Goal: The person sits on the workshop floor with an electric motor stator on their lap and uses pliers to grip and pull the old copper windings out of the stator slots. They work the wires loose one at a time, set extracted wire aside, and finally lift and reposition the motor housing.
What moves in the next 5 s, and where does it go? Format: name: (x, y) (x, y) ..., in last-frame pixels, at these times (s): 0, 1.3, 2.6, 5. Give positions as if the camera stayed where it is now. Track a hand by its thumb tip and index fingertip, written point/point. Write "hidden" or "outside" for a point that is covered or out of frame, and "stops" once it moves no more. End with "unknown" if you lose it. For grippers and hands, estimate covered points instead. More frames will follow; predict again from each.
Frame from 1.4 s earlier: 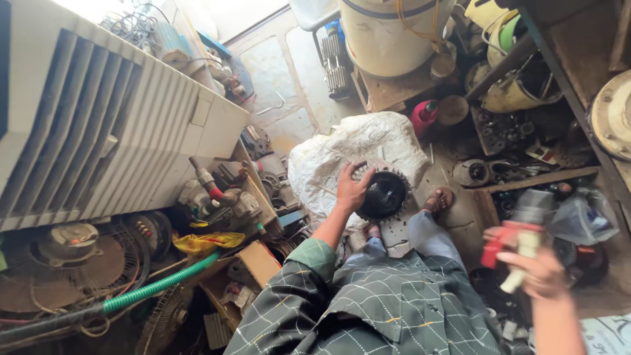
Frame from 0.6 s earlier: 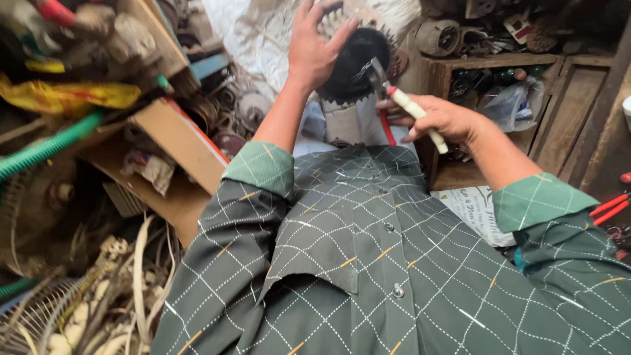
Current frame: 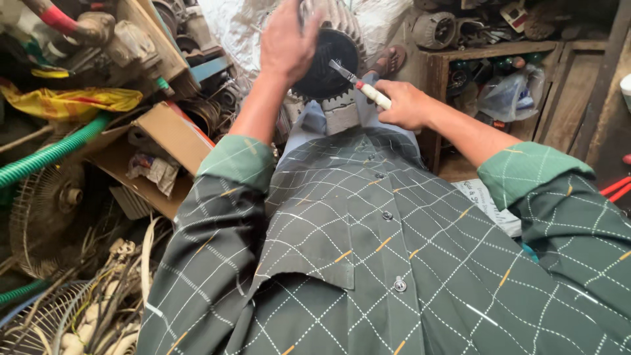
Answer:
finned motor stator housing: (327, 57) (339, 71) (355, 87) hidden
pliers with red and cream handles: (361, 86) (366, 102) (376, 131) (395, 103)
left hand: (316, 14)/(301, 2) (334, 23)/(321, 22) (365, 40)/(362, 27) unknown
right hand: (381, 116)/(377, 99) (375, 122)/(384, 101) (374, 156)/(378, 135) (395, 137)/(392, 110)

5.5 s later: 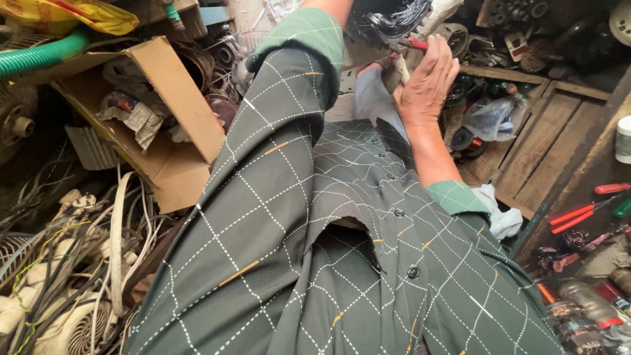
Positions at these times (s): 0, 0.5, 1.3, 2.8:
finned motor stator housing: hidden (398, 13) outside outside
pliers with red and cream handles: (404, 51) (466, 83) (488, 92) (451, 93)
right hand: (404, 75)/(425, 46) (456, 118)/(463, 87) (475, 123)/(478, 90) (436, 123)/(437, 103)

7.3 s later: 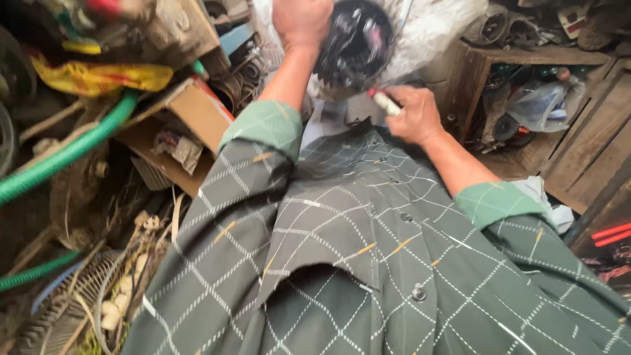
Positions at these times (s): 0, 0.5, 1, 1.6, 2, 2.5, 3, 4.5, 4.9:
finned motor stator housing: hidden (352, 39) (350, 47) (354, 34) (371, 46) (362, 35) (366, 37) (359, 44) (359, 44)
pliers with red and cream handles: (380, 97) (381, 94) (397, 111) (428, 75) (422, 76) (426, 56) (428, 35) (410, 67) (401, 110)
bundle of copper winding wire: hidden hidden hidden hidden hidden hidden hidden (405, 37) (367, 32)
right hand: (391, 109)/(384, 92) (386, 101)/(378, 88) (411, 139)/(398, 110) (431, 112)/(419, 86) (438, 111)/(406, 88) (470, 72)/(419, 68) (467, 62)/(431, 57) (428, 97)/(420, 75) (416, 124)/(411, 115)

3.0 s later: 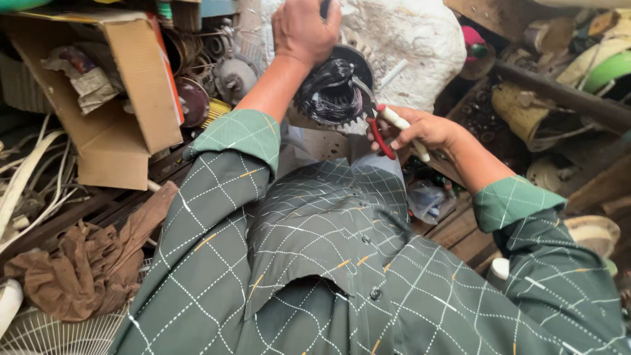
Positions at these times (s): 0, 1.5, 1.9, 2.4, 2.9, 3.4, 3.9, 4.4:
pliers with red and cream handles: (380, 113) (358, 131) (339, 163) (377, 171) (467, 246) (402, 124) (418, 108) (411, 127)
bundle of copper winding wire: hidden (363, 105) (337, 84) (363, 129) (365, 76) (356, 73) (368, 99) (359, 96)
left hand: (337, 1)/(324, 4) (366, 110)/(343, 102) (317, 104)/(323, 96) (338, 146)/(346, 119) (362, 96)/(342, 96) (355, 99)/(338, 105) (344, 128)/(335, 133) (338, 129)/(332, 134)
right hand: (399, 149)/(375, 131) (361, 162)/(362, 141) (345, 181)/(344, 171) (354, 183)/(362, 176) (428, 231)/(458, 234) (388, 130)/(394, 102) (401, 132)/(406, 103) (385, 146)/(395, 130)

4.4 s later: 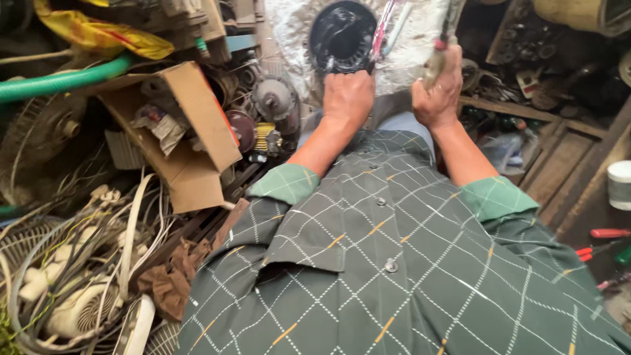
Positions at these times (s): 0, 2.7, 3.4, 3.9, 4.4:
pliers with red and cream handles: (442, 44) (349, 79) (371, 101) (372, 96) (360, 69)
bundle of copper winding wire: (379, 41) outside outside outside (353, 23)
left hand: (369, 82)/(365, 90) outside outside outside (371, 30)/(349, 32)
right hand: (420, 77)/(425, 54) (351, 105)/(367, 98) (366, 98)/(364, 86) (386, 126)/(367, 94) (365, 89)/(370, 83)

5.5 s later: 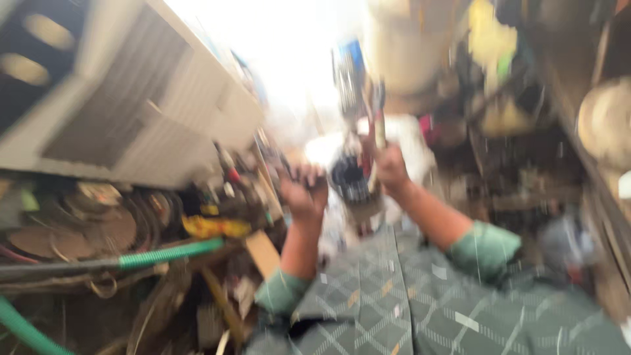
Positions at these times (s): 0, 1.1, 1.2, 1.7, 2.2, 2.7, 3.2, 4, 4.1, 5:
pliers with red and cream handles: (376, 118) (429, 136) (418, 142) (499, 109) (475, 102) (470, 163) (395, 178) (449, 154) (451, 152) (404, 180)
bundle of copper winding wire: (286, 168) (366, 186) (362, 218) (411, 205) (396, 218) (383, 185) (379, 199) (391, 200) (397, 197) (379, 200)
left hand: (269, 166)/(294, 176) (327, 195)/(350, 200) (322, 203)/(348, 191) (406, 213)/(400, 210) (391, 218)/(394, 221) (369, 200)/(373, 201) (370, 209)/(373, 211) (386, 212)/(388, 213) (389, 220)/(386, 215) (374, 217)/(372, 217)
right hand: (366, 136)/(359, 148) (413, 146)/(417, 139) (415, 144)/(410, 151) (470, 104)/(467, 115) (460, 92)/(458, 90) (474, 177)/(449, 181) (404, 188)/(413, 194) (450, 167)/(440, 167) (455, 168)/(442, 161) (409, 196)/(410, 183)

